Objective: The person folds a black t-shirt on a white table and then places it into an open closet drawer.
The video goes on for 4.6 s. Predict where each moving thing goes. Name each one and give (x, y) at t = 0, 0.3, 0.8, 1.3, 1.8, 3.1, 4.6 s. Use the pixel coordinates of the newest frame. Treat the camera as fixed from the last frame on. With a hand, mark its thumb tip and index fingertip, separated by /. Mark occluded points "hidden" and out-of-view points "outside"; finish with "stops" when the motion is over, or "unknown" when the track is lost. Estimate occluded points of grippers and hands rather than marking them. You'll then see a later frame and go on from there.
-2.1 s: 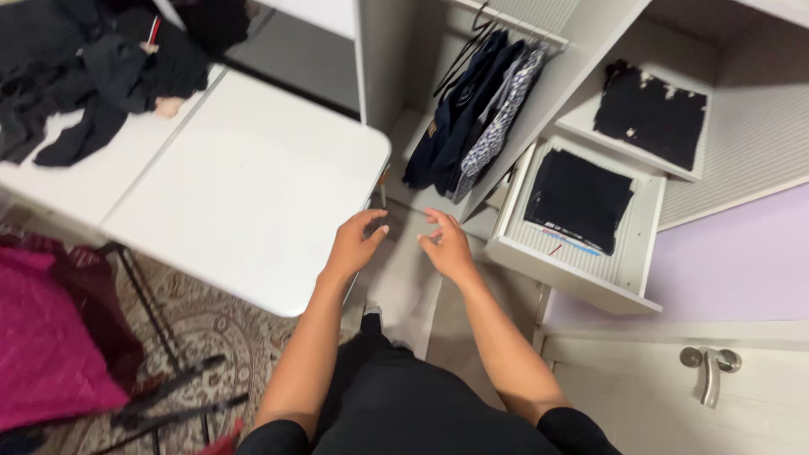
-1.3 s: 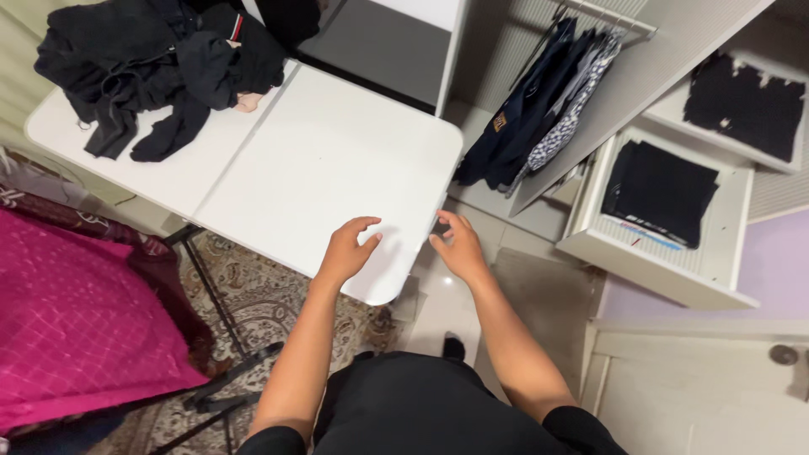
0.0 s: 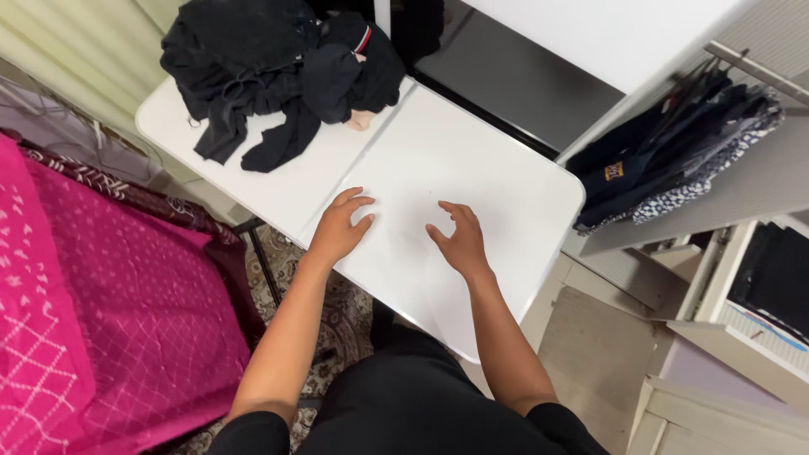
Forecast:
black t-shirt with small yellow label: (329, 83) (329, 83) (329, 83) (329, 83) (349, 87) (424, 187) (424, 189)
left hand: (371, 220)/(371, 204) (342, 184)/(343, 170) (312, 147)/(314, 134) (314, 126)/(316, 115) (311, 104)/(315, 96) (385, 180)/(372, 178) (413, 178)/(426, 170)
right hand: (428, 229)/(439, 205) (396, 188)/(406, 167) (365, 159)/(373, 140) (356, 119)/(367, 103) (344, 88)/(354, 82) (434, 223)/(441, 221) (422, 201)/(438, 182)

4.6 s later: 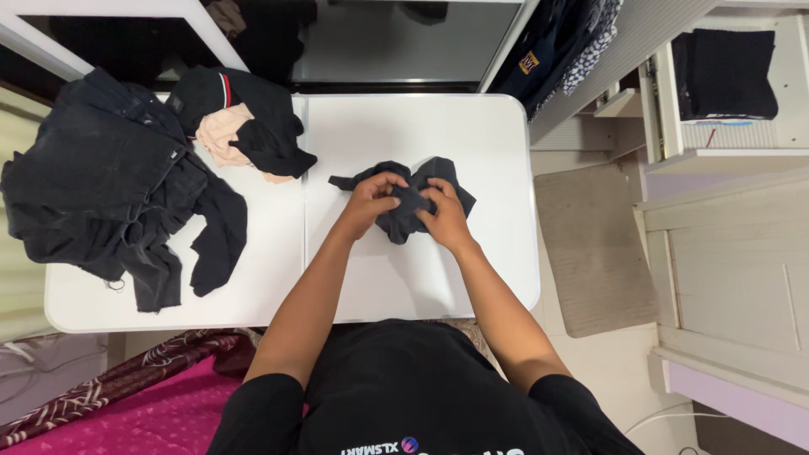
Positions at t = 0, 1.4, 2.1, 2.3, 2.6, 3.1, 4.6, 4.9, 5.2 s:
black t-shirt with small yellow label: (407, 198) (420, 214) (409, 209) (405, 209) (400, 198) (397, 208) (402, 221) (419, 226) (439, 210)
left hand: (397, 203)/(404, 188) (372, 219)/(360, 189) (400, 171)/(391, 169) (392, 169)/(383, 164) (354, 167)/(348, 161) (395, 193)/(397, 177) (413, 253)/(405, 233) (363, 226)/(367, 217) (367, 197)/(366, 189)
right hand: (416, 215)/(420, 189) (426, 168)/(435, 167) (430, 202)/(444, 173) (435, 195)/(441, 191) (473, 179)/(486, 186) (407, 237)/(410, 229) (443, 252)/(444, 242) (484, 211)/(492, 201) (493, 150)/(496, 151)

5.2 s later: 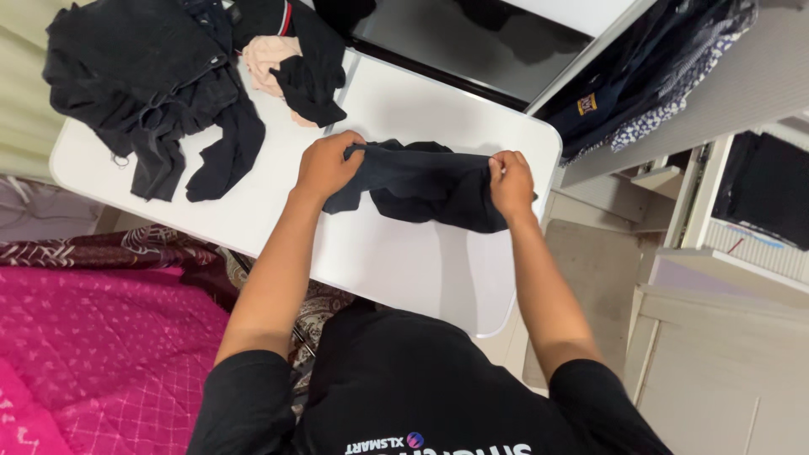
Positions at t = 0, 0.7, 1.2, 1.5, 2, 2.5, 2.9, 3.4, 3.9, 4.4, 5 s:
black t-shirt with small yellow label: (420, 185) (424, 171) (449, 178) (445, 162) (439, 151) (417, 175) (419, 158) (433, 168) (439, 178) (448, 167) (439, 176)
left hand: (359, 154)/(360, 147) (420, 167)/(416, 151) (427, 142)/(406, 129) (425, 117)/(407, 112) (410, 97)/(397, 100) (438, 127)/(427, 127) (366, 141)/(374, 127) (337, 123)/(346, 112) (415, 174)/(401, 135) (405, 143)/(414, 148) (391, 115)/(418, 122)
right hand: (492, 161)/(495, 163) (463, 131)/(460, 138) (502, 165)/(505, 147) (513, 161)/(515, 151) (538, 129)/(536, 129) (431, 176)/(439, 156) (478, 117)/(475, 126) (479, 158)/(500, 143) (427, 133)/(425, 128) (477, 127)/(492, 111) (447, 171)/(459, 145)

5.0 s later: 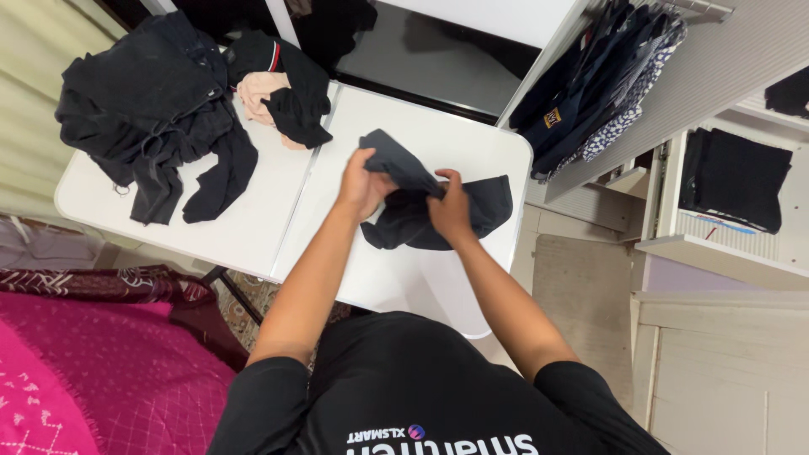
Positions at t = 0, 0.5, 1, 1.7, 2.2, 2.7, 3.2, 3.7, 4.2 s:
black t-shirt with small yellow label: (423, 202) (428, 205) (419, 207) (418, 228) (419, 221) (424, 225) (408, 208) (394, 190) (397, 188)
left hand: (372, 148)/(398, 152) (379, 171)/(357, 177) (355, 177)/(367, 164) (380, 195)/(376, 189) (370, 224)/(368, 200) (384, 219)/(378, 210) (346, 183)/(340, 182) (357, 148)/(350, 148) (365, 145)/(361, 145)
right hand: (431, 196)/(440, 170) (428, 157)/(434, 172) (449, 198)/(443, 189) (387, 198)/(387, 176) (464, 223)/(462, 206) (427, 262)/(432, 239) (486, 208)/(483, 203) (379, 203)/(396, 189) (370, 197)/(389, 186)

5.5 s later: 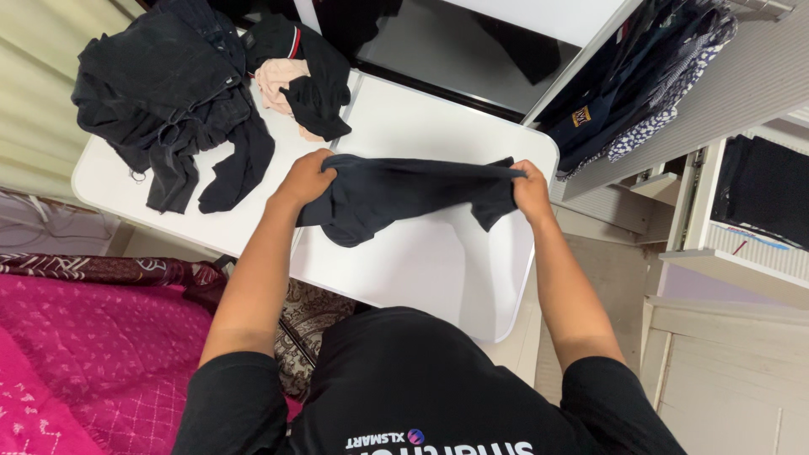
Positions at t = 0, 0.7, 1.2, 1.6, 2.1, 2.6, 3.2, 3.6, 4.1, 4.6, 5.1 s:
black t-shirt with small yellow label: (404, 190) (411, 209) (411, 238) (411, 256) (418, 238) (417, 209) (412, 205) (413, 194) (406, 200) (407, 201) (397, 201)
left hand: (334, 175)/(333, 162) (354, 244)/(348, 227) (350, 261)/(342, 244) (319, 262)/(319, 254) (321, 207)/(321, 194) (332, 155)/(329, 137) (396, 194)/(378, 163) (382, 182)/(375, 156) (377, 267)/(377, 239) (319, 238)/(329, 222) (359, 260)/(359, 239)
right hand: (515, 174)/(509, 174) (458, 226)/(467, 196) (470, 254)/(470, 234) (493, 266)/(497, 261) (535, 215)/(537, 211) (525, 164)/(521, 161) (489, 190)/(502, 170) (498, 180)/(506, 158) (493, 264)/(514, 245) (532, 232)/(535, 229) (490, 257)/(507, 249)

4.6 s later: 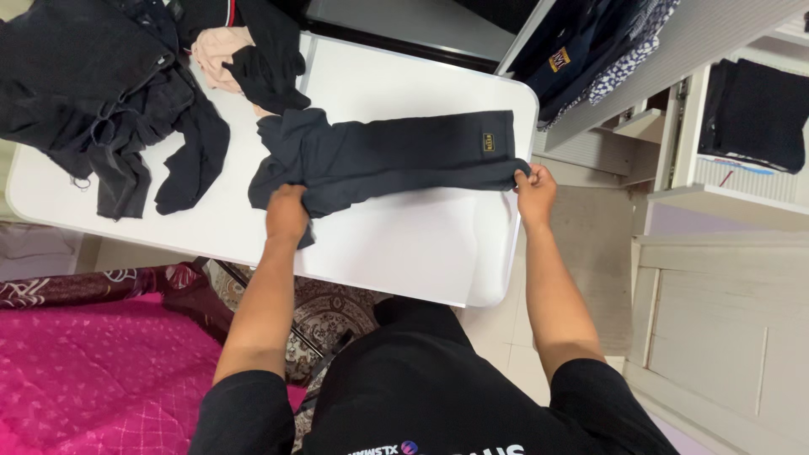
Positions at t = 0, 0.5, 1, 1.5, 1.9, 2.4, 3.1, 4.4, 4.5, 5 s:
black t-shirt with small yellow label: (386, 157) (376, 158) (376, 164) (375, 162) (381, 162) (385, 163) (383, 180) (387, 121) (387, 120) (381, 140)
left hand: (301, 209)/(308, 191) (346, 225)/(342, 204) (323, 229)/(328, 206) (358, 215)/(362, 194) (420, 219)/(421, 196) (400, 210)/(410, 200) (357, 245)/(356, 225) (352, 170)/(331, 132) (354, 176)/(335, 142) (339, 211)/(341, 202)
right hand: (520, 171)/(523, 168) (480, 203)/(496, 193) (513, 191)/(520, 198) (479, 201)/(495, 199) (474, 187)/(475, 186) (504, 201)/(515, 189) (473, 228)/(477, 217) (435, 151)/(455, 120) (437, 152)/(454, 121) (482, 208)/(492, 189)

